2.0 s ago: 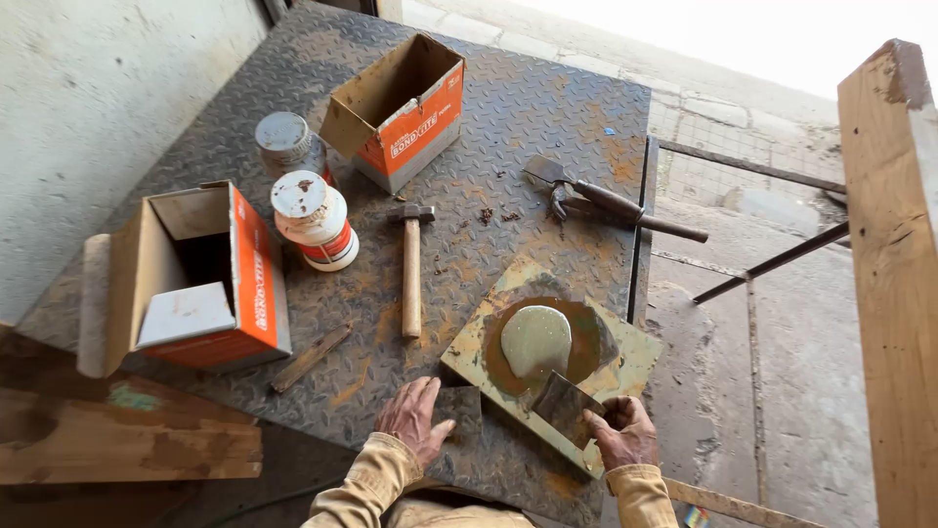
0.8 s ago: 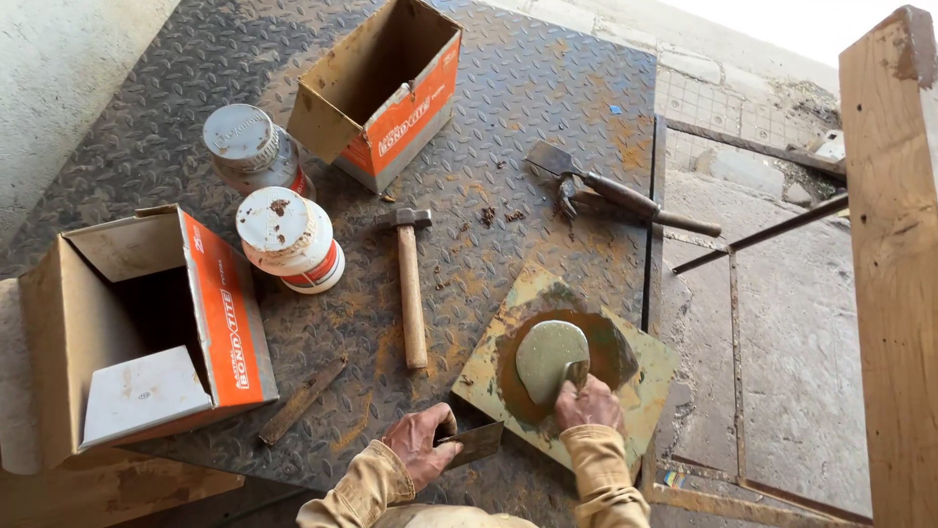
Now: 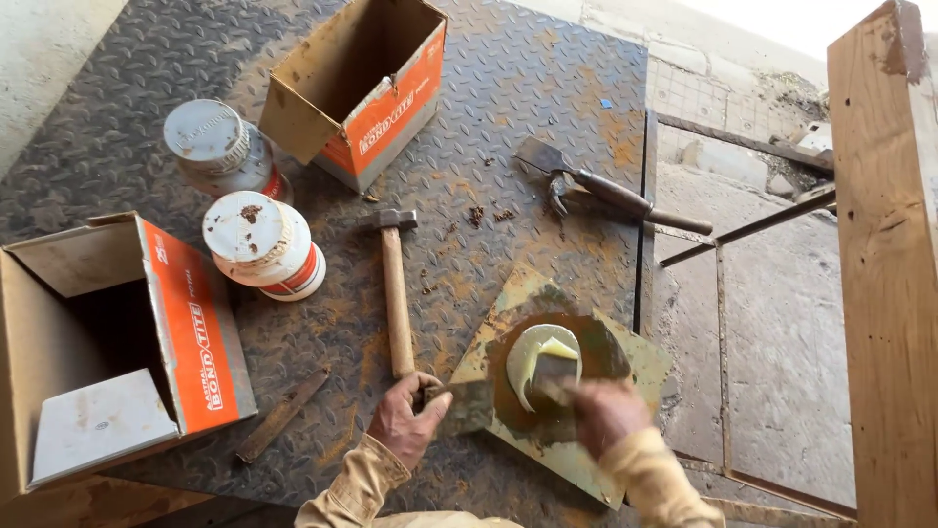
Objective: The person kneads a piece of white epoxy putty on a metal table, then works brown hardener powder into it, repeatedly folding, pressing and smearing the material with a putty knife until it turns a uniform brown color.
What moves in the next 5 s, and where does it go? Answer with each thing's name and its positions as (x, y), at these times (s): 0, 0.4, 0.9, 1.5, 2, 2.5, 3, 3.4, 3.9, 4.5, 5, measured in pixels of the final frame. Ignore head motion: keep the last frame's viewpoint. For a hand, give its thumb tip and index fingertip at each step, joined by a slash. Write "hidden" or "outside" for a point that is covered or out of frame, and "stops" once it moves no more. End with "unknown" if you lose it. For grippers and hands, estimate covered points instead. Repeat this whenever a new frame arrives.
stained rectangular metal scraper: (459, 406) (445, 392) (444, 389) (448, 383) (452, 375) (448, 372) (457, 371) (459, 370) (454, 374) (458, 373) (460, 365)
flat rectangular metal putty knife: (554, 375) (551, 372) (544, 364) (546, 359) (540, 384) (562, 337) (562, 382) (552, 376) (581, 347) (544, 398) (556, 413)
left hand: (447, 398)/(442, 399) (431, 375)/(430, 384) (429, 369)/(427, 377) (428, 373)/(426, 372) (436, 359)/(435, 365) (431, 360)/(431, 366) (438, 357)/(438, 364) (443, 356)/(443, 362) (436, 360)/(436, 364) (442, 357)/(440, 366) (443, 355)/(440, 361)
right hand: (580, 405)/(558, 391) (568, 401)/(551, 384) (579, 386)/(549, 356) (556, 388)/(542, 373) (549, 410)/(536, 375) (591, 349)/(570, 342) (565, 384)/(559, 383) (579, 408)/(551, 373) (595, 352)/(587, 338) (559, 410)/(537, 394) (579, 448)/(556, 422)

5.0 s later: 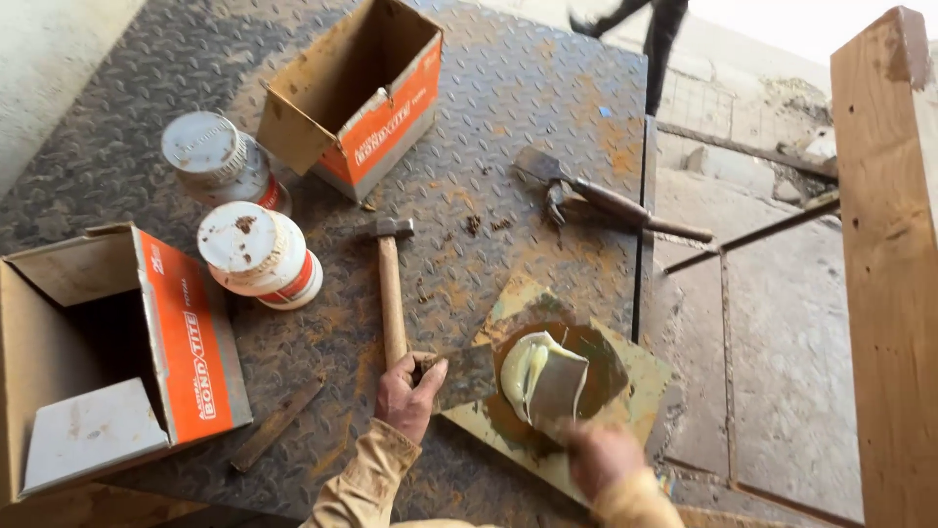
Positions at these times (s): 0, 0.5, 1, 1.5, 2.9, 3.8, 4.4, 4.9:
stained rectangular metal scraper: (460, 375) (444, 373) (440, 368) (441, 377) (436, 380) hidden hidden (438, 358)
flat rectangular metal putty knife: (558, 422) (563, 340) (516, 408) (572, 349) (529, 412) hidden hidden (560, 371)
left hand: (443, 365)/(440, 371) (426, 364)/(425, 371) (421, 359)/(421, 362) (420, 367)/(420, 373) (418, 366)/(414, 366) unknown
right hand: (582, 458)/(559, 431) (585, 364)/(565, 337) (521, 419)/(513, 421) (585, 385)/(573, 351) (542, 430)/(539, 396) unknown

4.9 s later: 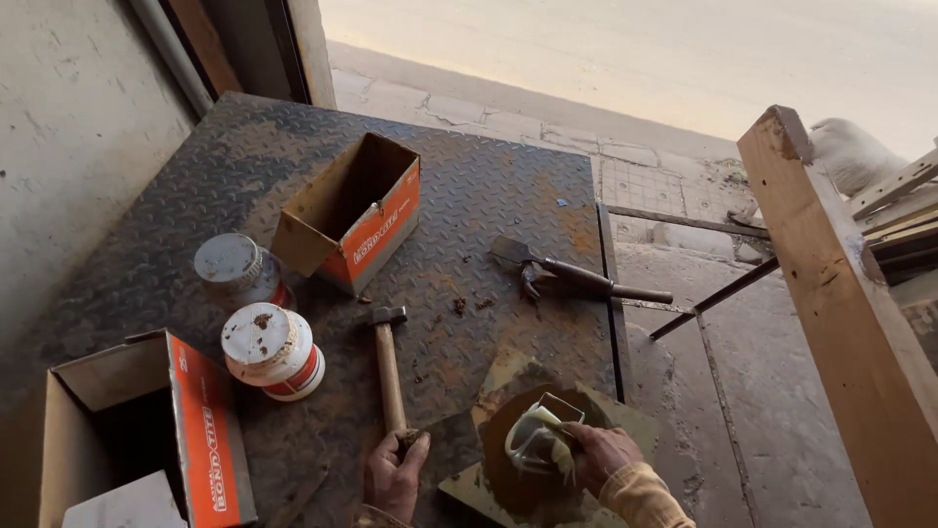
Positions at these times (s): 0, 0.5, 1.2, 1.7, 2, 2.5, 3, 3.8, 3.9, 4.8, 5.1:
flat rectangular metal putty knife: (563, 443) (581, 436) (548, 453) (575, 406) (533, 430) (535, 489) (541, 510) (553, 449) (543, 495) (527, 491) (570, 434)
off-white epoxy putty: (536, 437) (547, 442) (534, 429) (539, 440) (529, 449) (557, 437) (555, 451) (552, 431) (558, 444) (547, 440) (538, 447)
right hand: (565, 450)/(558, 433) (582, 446)/(579, 449) (563, 492)/(548, 464) (588, 414)/(580, 402) (539, 423)/(527, 415) (548, 501)/(534, 496) (566, 508)/(537, 481) (555, 465)/(560, 451) (561, 505)/(544, 468) (538, 513)/(522, 476) (579, 431)/(569, 425)

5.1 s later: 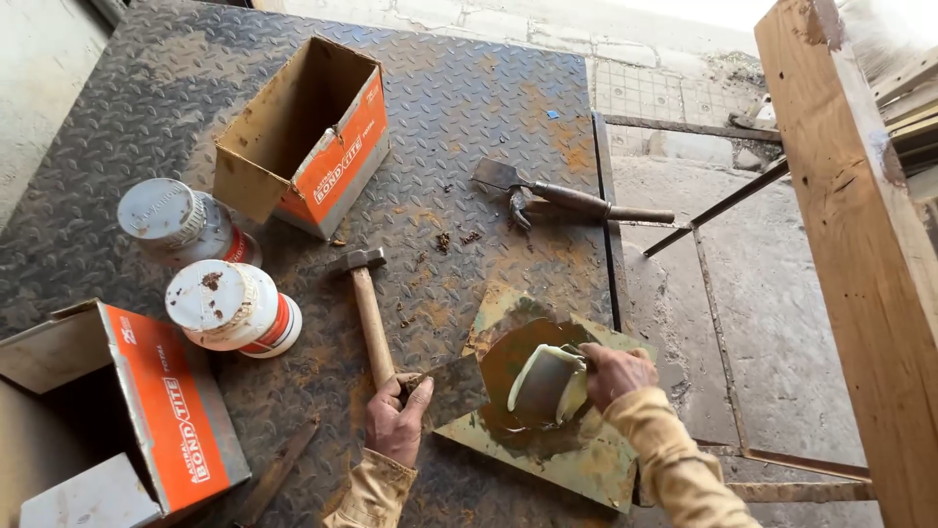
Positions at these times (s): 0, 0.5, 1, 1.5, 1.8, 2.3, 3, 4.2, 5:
stained rectangular metal scraper: (448, 389) (455, 384) (460, 379) (448, 393) (439, 390) (431, 396) (454, 390) (449, 392) (462, 380)
flat rectangular metal putty knife: (580, 364) (575, 397) (570, 384) (588, 330) (523, 379) (563, 449) (562, 395) (591, 369) (562, 439)
off-white epoxy putty: (547, 378) (552, 370) (597, 357) (573, 372) (550, 385) (573, 385) (571, 377) (558, 378) (563, 363)
left hand: (427, 380)/(429, 382) (431, 375)/(433, 375) (436, 372)/(436, 373) (425, 385)/(425, 389) (414, 386)/(416, 389) (408, 391)/(410, 392) (433, 381)/(434, 383) (427, 384)/(429, 384) (435, 376)/(437, 379)
right hand: (590, 361)/(579, 354) (575, 398)/(573, 389) (589, 419)/(566, 387) (604, 351)/(589, 329) (544, 375)/(520, 363) (586, 444)/(564, 458) (574, 403)/(574, 396) (601, 377)/(592, 377) (578, 455)/(555, 415)

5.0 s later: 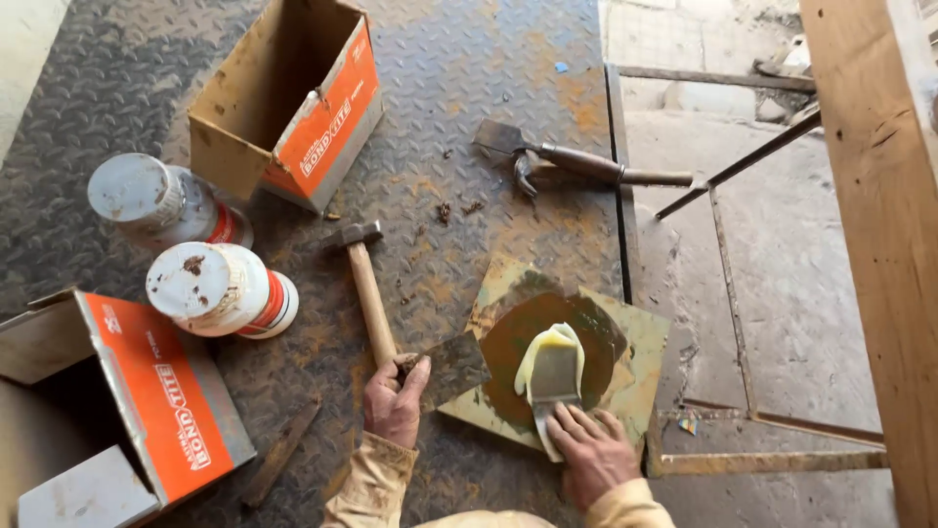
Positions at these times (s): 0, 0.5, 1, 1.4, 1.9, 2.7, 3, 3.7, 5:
stained rectangular metal scraper: (450, 368) (443, 376) (449, 377) (445, 372) (487, 388) (539, 397) (533, 382) (493, 380) (440, 374)
flat rectangular metal putty knife: (554, 422) (559, 321) (553, 373) (558, 423) (571, 375) (557, 416) (592, 407) (578, 376) (563, 321)
off-white epoxy putty: (551, 355) (543, 364) (521, 377) (541, 365) stops
left hand: (422, 365)/(424, 368) (417, 368)/(421, 369) (424, 369)/(427, 370) (418, 368)/(420, 368) (477, 397)/(477, 386) (518, 408)/(538, 394) (517, 399)/(537, 390) (473, 398)/(487, 389) (432, 388)/(431, 371)
right hand: (571, 438)/(547, 399) (589, 340)/(559, 322) (550, 388)/(540, 368) (568, 449)/(547, 418) (587, 376)/(580, 372) (560, 407)/(551, 398) (597, 423)/(585, 406) (586, 386)/(574, 370) (579, 335)/(558, 313)

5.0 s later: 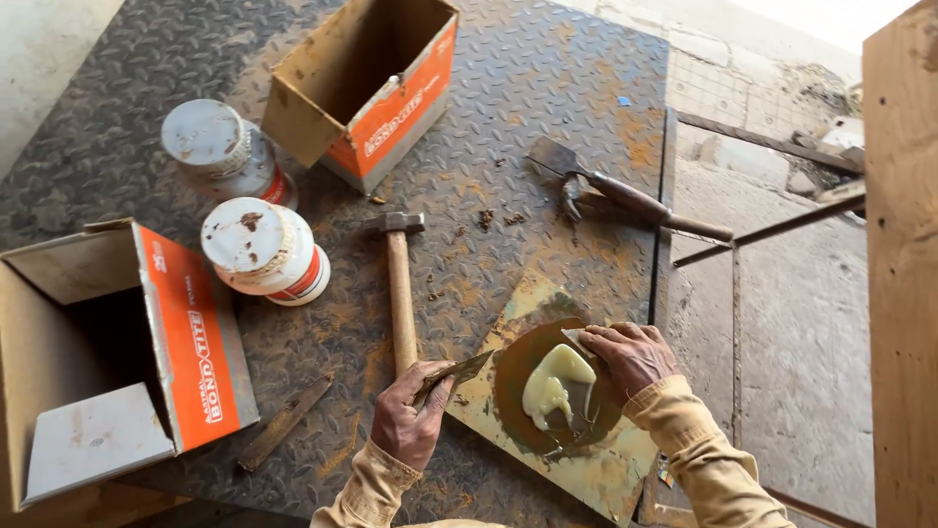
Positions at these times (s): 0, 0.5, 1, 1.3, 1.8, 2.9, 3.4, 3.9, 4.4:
stained rectangular metal scraper: (459, 370) (465, 362) (467, 357) (472, 355) (468, 360) (486, 355) (484, 352) (537, 401) (550, 408)
flat rectangular metal putty knife: (583, 342) (567, 329) (563, 321) (559, 324) (594, 349) (580, 428) (526, 422) (566, 389) (579, 404)
off-white epoxy putty: (554, 383) (554, 383) (554, 383) (554, 383) (556, 373) (556, 378) (552, 371) (550, 358) (550, 358)
left hand: (450, 382)/(450, 365) (453, 372)/(455, 356) (455, 366)/(455, 351) (458, 365)/(457, 349) (456, 369)/(456, 354) (474, 364)/(477, 348) (471, 359)/(476, 348) (513, 414)/(532, 404) (526, 426)/(550, 417)
right hand: (597, 359)/(581, 333) (586, 348)/(563, 322) (587, 346)/(558, 325) (584, 346)/(557, 324) (619, 358)/(601, 341) (590, 431)/(581, 431) (534, 425)/(536, 413) (586, 393)/(580, 389) (575, 412)/(567, 403)

